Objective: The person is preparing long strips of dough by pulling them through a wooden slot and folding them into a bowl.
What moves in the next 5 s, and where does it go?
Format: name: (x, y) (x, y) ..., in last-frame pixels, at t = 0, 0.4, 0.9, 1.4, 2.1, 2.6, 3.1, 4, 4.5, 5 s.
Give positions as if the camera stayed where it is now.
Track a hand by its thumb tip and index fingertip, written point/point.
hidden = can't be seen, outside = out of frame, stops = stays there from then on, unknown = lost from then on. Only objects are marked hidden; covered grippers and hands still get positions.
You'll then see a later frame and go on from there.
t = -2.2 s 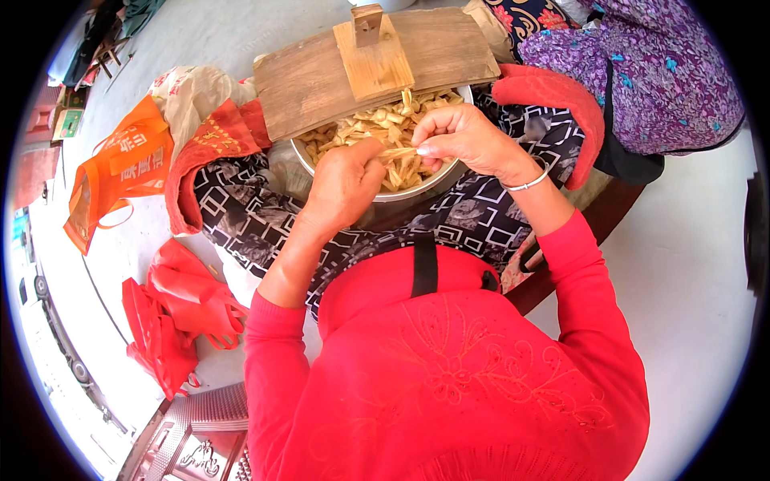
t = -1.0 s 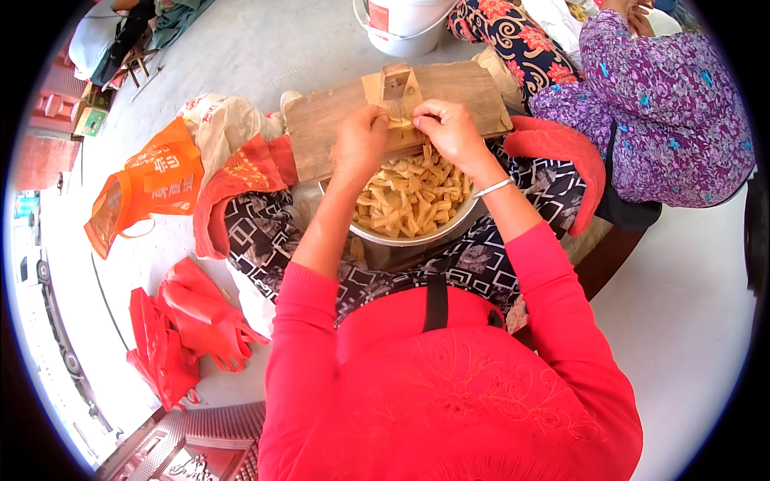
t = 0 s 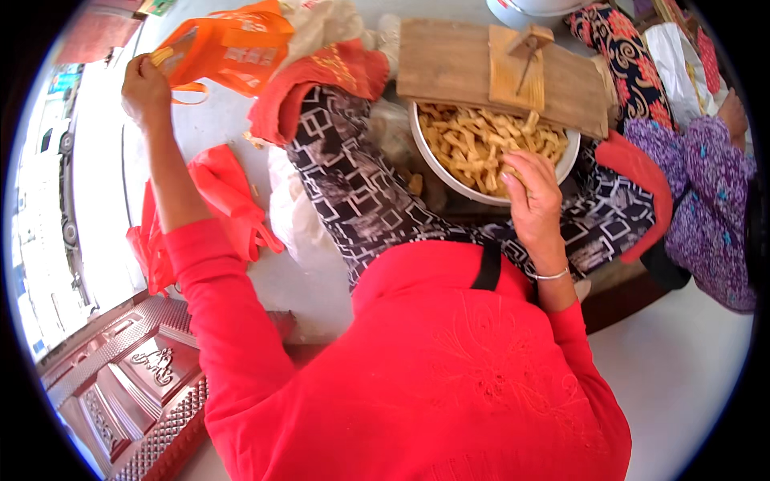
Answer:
long yellow dough strip: hidden hidden hidden hidden (435, 185) (461, 178) (472, 184) (509, 213) (424, 184) (478, 206)
left hand: (149, 56)/(150, 53) (412, 162)/(406, 161) (420, 188)/(421, 178) (434, 187)/(435, 190) (410, 170)/(427, 160) (420, 163)/(424, 167) (448, 201)/(456, 189) (422, 195)/(420, 192) (484, 248)/(497, 212) (404, 183)/(406, 177)
right hand: (511, 176)/(512, 159) (468, 230)/(469, 226) (476, 232)/(476, 229) (472, 215)/(468, 203) (451, 207)/(451, 201) (499, 204)/(512, 208) (476, 195)/(480, 201) (573, 282)/(581, 263) (465, 238)/(475, 237) (557, 248)/(568, 252)

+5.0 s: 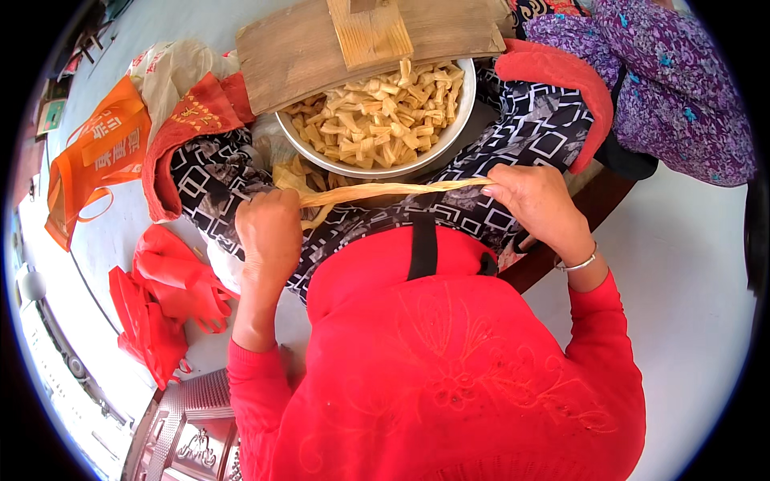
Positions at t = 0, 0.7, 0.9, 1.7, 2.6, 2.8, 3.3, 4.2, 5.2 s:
long yellow dough strip: (379, 189) (436, 151) (412, 165) (415, 119) (375, 139) (375, 133) (398, 108) (374, 38) (383, 146)
left hand: (298, 202)/(298, 195) (418, 162)/(414, 159) (405, 112)/(393, 123) (402, 134)/(404, 124) (359, 147)/(359, 143) (358, 143)/(355, 139) (377, 107)/(377, 111) (344, 39)/(347, 39) (374, 82)/(378, 101)
right hand: (489, 190)/(503, 189) (437, 127)/(447, 142) (417, 160)/(420, 170) (413, 116)/(418, 124) (419, 116)/(423, 93) (430, 103)/(439, 65) (419, 102)/(410, 99) (400, 32)/(397, 31) (380, 135)/(372, 158)

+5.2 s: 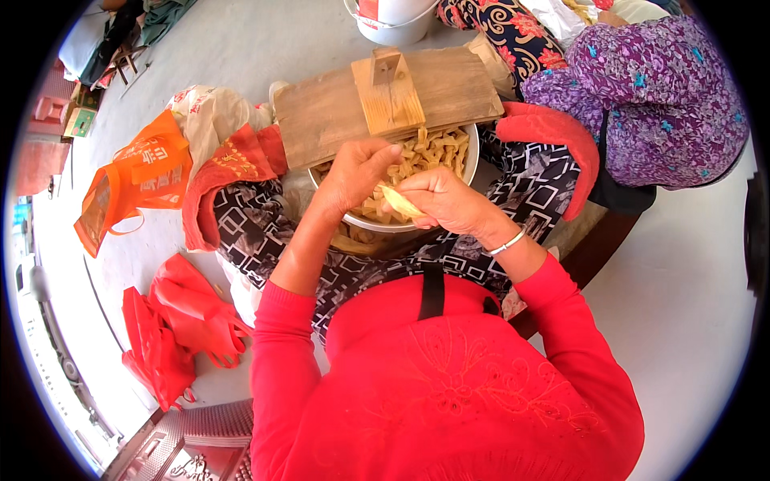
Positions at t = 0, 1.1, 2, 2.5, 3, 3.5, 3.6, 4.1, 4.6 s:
long yellow dough strip: (399, 202) (414, 180) (425, 190) (417, 172) (392, 184) (410, 156) (404, 131) (366, 112) (402, 198)
left hand: (393, 147)/(395, 164) (394, 196)/(401, 179) (405, 200)/(414, 186) (414, 183)/(411, 177) (384, 202)/(383, 197) (393, 159)/(395, 164) (382, 134)/(385, 136) (355, 105)/(353, 109) (384, 185)/(386, 193)
right hand: (397, 193)/(391, 213) (410, 185)/(405, 192) (416, 193)/(416, 209) (421, 182)/(419, 181) (445, 153)/(448, 124) (426, 148)/(420, 148) (424, 126)/(419, 126) (422, 109)/(421, 103) (416, 189)/(433, 199)

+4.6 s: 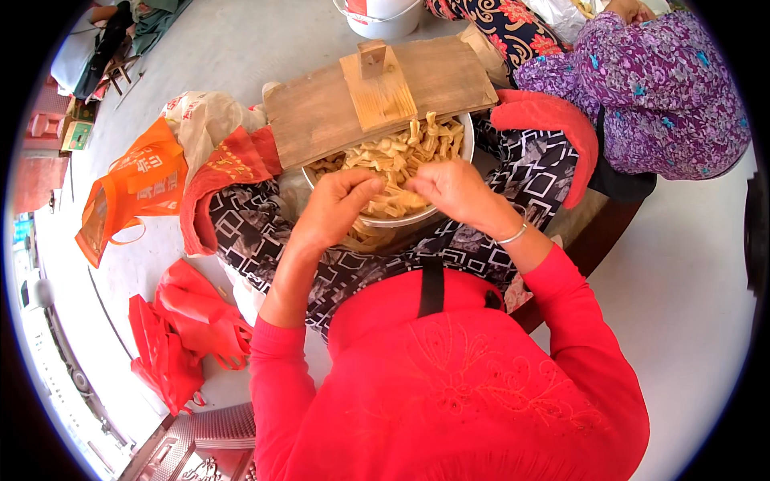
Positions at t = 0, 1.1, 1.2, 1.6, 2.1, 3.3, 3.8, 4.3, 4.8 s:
long yellow dough strip: (397, 192) (416, 183) (414, 176) (414, 168) (395, 170) (390, 231) (411, 160) (415, 193) (412, 156)
left hand: (378, 180)/(381, 189) (413, 199)/(410, 174) (413, 194)/(407, 175) (406, 182)/(409, 187) (385, 184)/(381, 192) (394, 172)/(399, 177) (417, 184)/(424, 170) (400, 202)/(407, 181) (402, 157)/(403, 160)
right hand: (411, 183)/(429, 193) (412, 182)/(399, 184) (411, 185)/(404, 183) (425, 170)/(426, 167) (410, 164)/(400, 146) (399, 152)/(411, 161) (407, 160)/(396, 140) (410, 189)/(401, 204) (412, 166)/(410, 160)

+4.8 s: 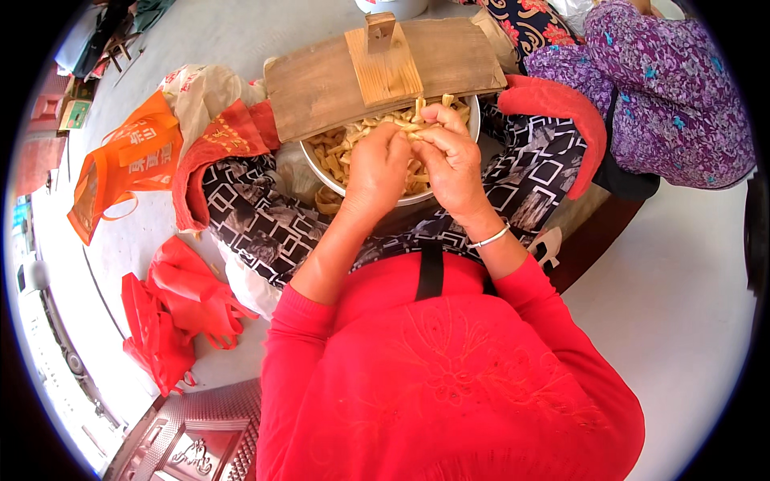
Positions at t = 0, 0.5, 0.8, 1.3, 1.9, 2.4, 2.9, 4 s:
long yellow dough strip: (415, 133) (389, 144) (406, 111) (370, 76) (384, 175) (400, 136) (408, 170) (391, 142)
left hand: (405, 135)/(406, 138) (383, 157)/(382, 154) (392, 118)/(393, 123) (359, 74)/(355, 74) (383, 120)/(380, 142) (400, 161)/(407, 160) (396, 185)/(403, 159) (383, 154)/(379, 149)
right hand: (415, 143)/(414, 138) (429, 112)/(424, 87) (420, 103)/(414, 101) (409, 78)/(406, 75) (392, 177)/(406, 192) (403, 143)/(408, 143) (407, 171)/(394, 180) (409, 127)/(402, 101)

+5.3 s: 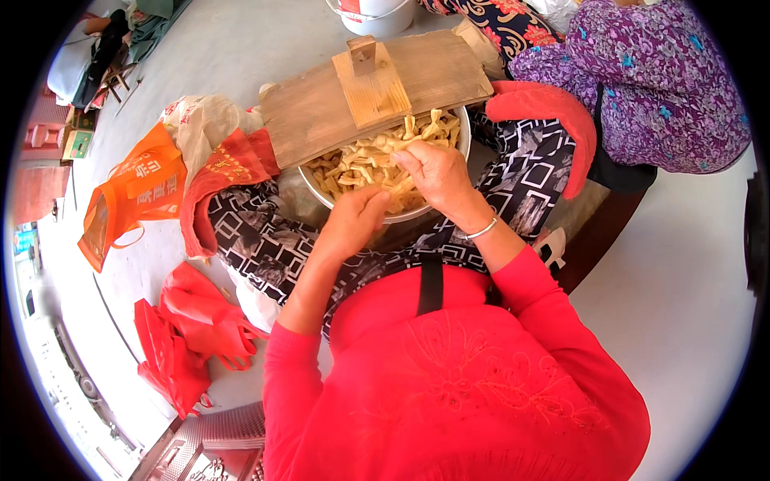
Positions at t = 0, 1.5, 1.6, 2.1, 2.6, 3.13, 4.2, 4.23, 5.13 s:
long yellow dough strip: (398, 189) (406, 158) (404, 158) (391, 169) (383, 107) (362, 126) (387, 196) (385, 200) (379, 174)
left hand: (386, 198)/(386, 210) (403, 171)/(397, 167) (398, 165)/(402, 173) (380, 182)/(376, 179) (360, 111)/(363, 111) (346, 126)/(343, 129) (395, 219)/(397, 207) (390, 219)/(393, 207) (372, 195)/(374, 189)
right hand: (398, 158)/(412, 163) (408, 174)/(405, 172) (411, 165)/(410, 163) (408, 145)/(399, 124) (405, 95)/(402, 100) (401, 113)/(402, 110) (394, 198)/(397, 196) (392, 202)/(397, 201) (410, 159)/(408, 136)

